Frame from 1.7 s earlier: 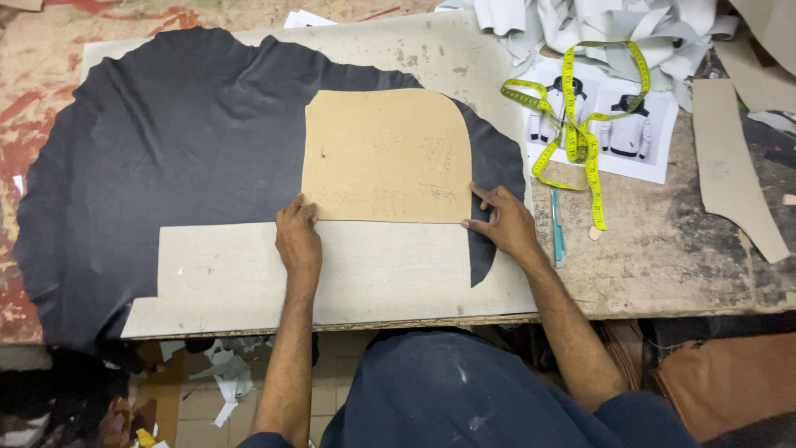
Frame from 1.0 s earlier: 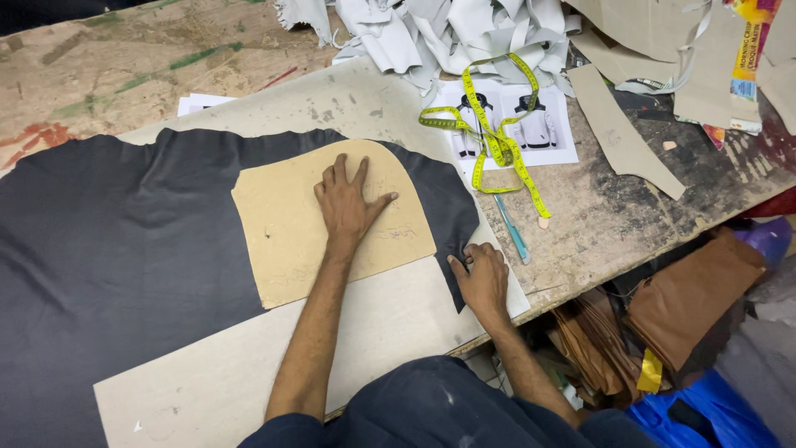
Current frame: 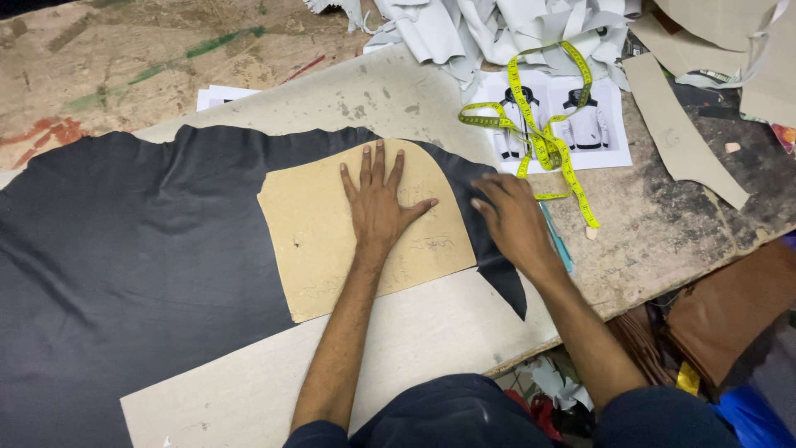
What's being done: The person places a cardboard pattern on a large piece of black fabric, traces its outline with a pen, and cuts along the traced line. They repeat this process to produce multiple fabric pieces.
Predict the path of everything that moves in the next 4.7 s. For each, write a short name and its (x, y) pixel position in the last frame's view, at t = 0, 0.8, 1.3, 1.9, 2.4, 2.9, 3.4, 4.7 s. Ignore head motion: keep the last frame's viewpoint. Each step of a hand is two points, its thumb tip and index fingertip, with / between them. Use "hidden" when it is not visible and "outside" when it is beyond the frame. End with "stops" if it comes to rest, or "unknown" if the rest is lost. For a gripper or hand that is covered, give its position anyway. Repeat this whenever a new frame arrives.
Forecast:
tan cardboard pattern: (364, 228) (361, 226) (364, 227) (370, 221) (376, 232) stops
teal pen-like cutter: (558, 241) (558, 241) (558, 241) (558, 241) (566, 221) (566, 240) (525, 286) (496, 278)
large black leather hide: (143, 261) (114, 256) (124, 268) (134, 295) stops
left hand: (438, 205)/(400, 150) (434, 202)/(393, 153) (434, 202)/(395, 159) (443, 203)/(407, 150) (461, 289)/(451, 244) (461, 284)/(451, 247) (462, 293)/(453, 253) (337, 331)/(329, 317)
right hand: (475, 204)/(479, 179) (414, 134)/(420, 125) (358, 133)/(363, 119) (579, 279)/(562, 262) (568, 238)/(571, 218) (557, 250)/(564, 234) (531, 295)/(532, 283) (480, 280)/(482, 263)

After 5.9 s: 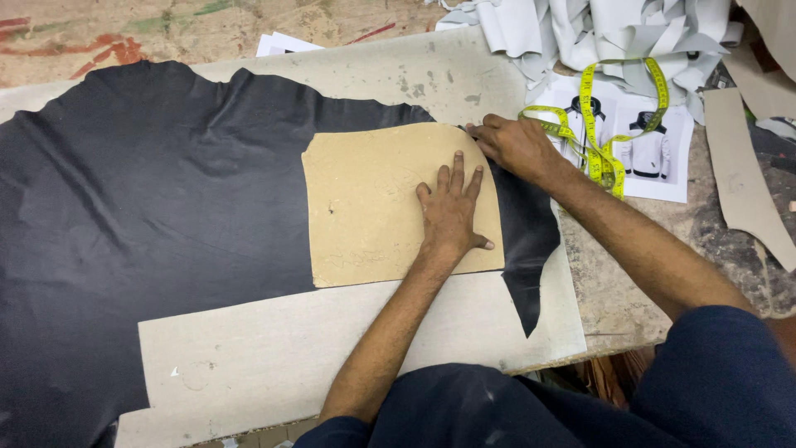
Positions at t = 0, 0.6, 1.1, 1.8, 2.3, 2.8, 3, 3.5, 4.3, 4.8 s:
teal pen-like cutter: hidden (511, 291) (545, 288) (502, 215) (504, 213) (367, 133) (307, 132) (300, 135) (305, 173) (308, 200)
curved black leather offcut: hidden hidden (517, 260) (547, 320) stops
left hand: (488, 251)/(479, 166) (487, 257)/(479, 173) (474, 253)/(461, 177) (371, 200)/(313, 176) (374, 196)/(314, 173) (369, 191)/(312, 159) (381, 190)/(308, 160) (397, 190)/(305, 157) (387, 187)/(311, 157) (332, 155)/(337, 144)
right hand: (481, 146)/(473, 129) (504, 291)/(507, 272) (555, 305)/(541, 292) (485, 230)/(492, 194) (486, 228)/(493, 191) (385, 143)/(368, 126) (316, 137)/(308, 126) (315, 143)/(299, 129) (514, 159)/(496, 142) (308, 205)/(307, 182)

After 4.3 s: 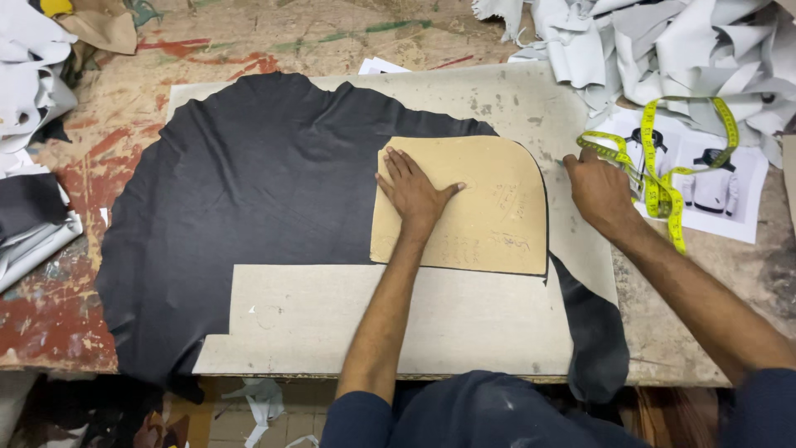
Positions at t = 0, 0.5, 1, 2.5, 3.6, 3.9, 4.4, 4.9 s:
tan cardboard pattern: (461, 204) (461, 204) (461, 204) (485, 212) (378, 219) (353, 235) (332, 244) (323, 194)
teal pen-like cutter: (395, 165) (394, 185) (392, 170) (580, 220) (453, 275) (419, 294) (432, 225) (381, 259)
left hand: (460, 189)/(401, 155) (417, 159)/(424, 150) (435, 164)/(442, 146) (403, 240)/(383, 206) (319, 234)/(329, 229) (300, 242)/(305, 240) (304, 218)/(306, 199) (274, 196)/(268, 187)
right hand: (582, 177)/(567, 160) (393, 189)/(396, 170) (386, 171)/(388, 157) (567, 233)/(578, 237) (431, 276)/(456, 245) (392, 290)/(407, 274) (430, 228)/(427, 210) (364, 262)/(379, 237)

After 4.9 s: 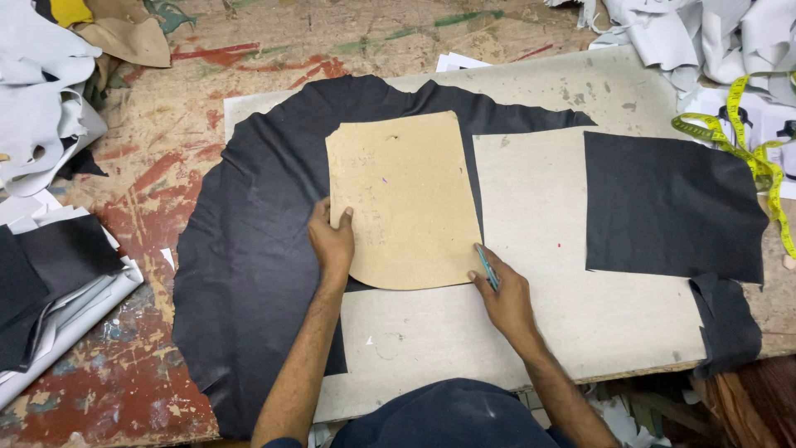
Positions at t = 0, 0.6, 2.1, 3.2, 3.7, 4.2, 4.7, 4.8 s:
tan cardboard pattern: (404, 202) (405, 184) (419, 189) (423, 189) (425, 189) (415, 192) stops
teal pen-like cutter: (488, 268) (477, 258) (489, 284) (499, 278) (502, 277) (529, 234) (483, 117) (481, 119)
large black leather hide: (280, 205) (274, 177) (283, 189) stops
left hand: (349, 210)/(339, 200) (367, 89)/(346, 63) (382, 151)/(366, 119) (382, 148)/(365, 115) (381, 148)/(366, 117) (409, 159)/(418, 121) (462, 202)/(458, 114) (460, 203)/(457, 113)
right hand: (469, 272)/(479, 243) (461, 264)/(476, 240) (486, 284)/(490, 269) (491, 279)/(497, 266) (492, 277)/(497, 269) (526, 243)/(528, 230) (481, 123)/(487, 102) (477, 124)/(482, 106)

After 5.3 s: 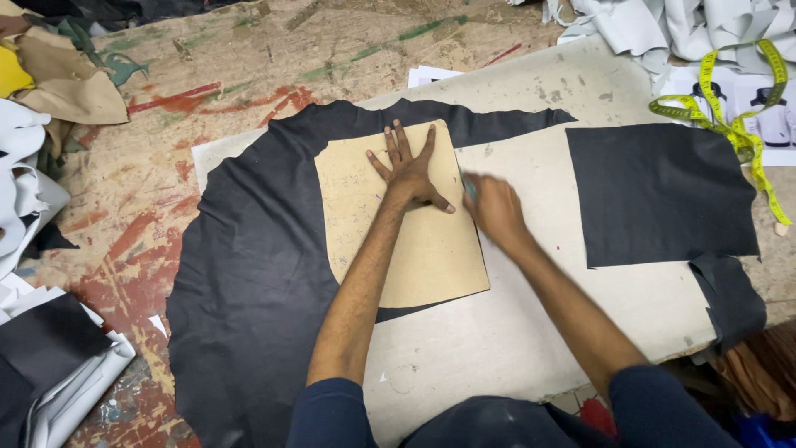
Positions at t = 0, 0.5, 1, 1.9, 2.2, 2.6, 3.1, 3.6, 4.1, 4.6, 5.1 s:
teal pen-like cutter: (470, 190) (539, 342) (410, 158) (384, 126) (458, 107) (483, 124) (386, 254) (305, 166) (337, 207) (385, 279) (464, 274)
small black leather strip: hidden hidden hidden (500, 125) (502, 123) (505, 125) (512, 69) stops
left hand: (448, 218)/(429, 127) (449, 213)/(422, 135) (391, 201)/(352, 159) (393, 207)/(342, 159) (392, 206)/(341, 159) (392, 208)/(341, 160) (375, 157)/(366, 145) (403, 163)/(390, 140) (410, 174)/(392, 135) (400, 209)/(380, 139) (376, 218)/(348, 140)
right hand: (464, 199)/(468, 180) (531, 339)/(522, 316) (418, 165)/(410, 152) (372, 138)/(354, 130) (473, 113)/(449, 108) (508, 114)/(492, 107) (394, 258)/(378, 238) (330, 164)/(329, 145) (339, 209)/(340, 194) (388, 285)/(380, 270) (483, 272)/(457, 272)

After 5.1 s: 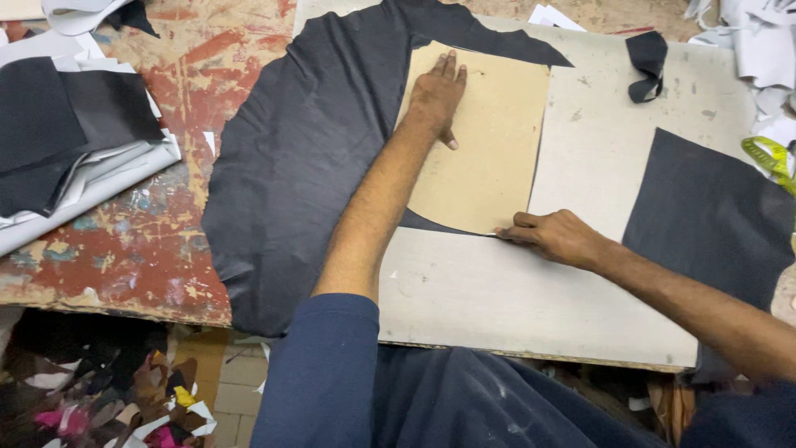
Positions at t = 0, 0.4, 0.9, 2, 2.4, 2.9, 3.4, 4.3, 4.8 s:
tan cardboard pattern: (471, 139) (471, 139) (505, 229) outside outside hidden hidden hidden hidden
teal pen-like cutter: (510, 234) (570, 250) (574, 262) outside outside hidden hidden hidden hidden
black leather panel: (709, 218) (709, 218) (709, 218) (709, 218) (727, 255) (716, 211) (468, 208) (411, 225) (340, 270)
black leather panel: hidden hidden (481, 104) (485, 162) (517, 198) (414, 244) (365, 284) (361, 280) (320, 297)
left hand: (448, 150)/(462, 63) (426, 149)/(408, 101) (453, 198)/(444, 188) (420, 160)/(410, 164) (437, 204)/(435, 195) (345, 291)/(321, 280) (344, 287)/(336, 285) (359, 286)/(335, 275) (280, 232)/(282, 199)
right hand: (526, 241)/(501, 231) (593, 245)/(565, 228) (553, 254)/(549, 260) outside outside (787, 192)/(777, 179) (411, 261)/(400, 237) (408, 262)/(392, 229) (382, 261)/(359, 273)

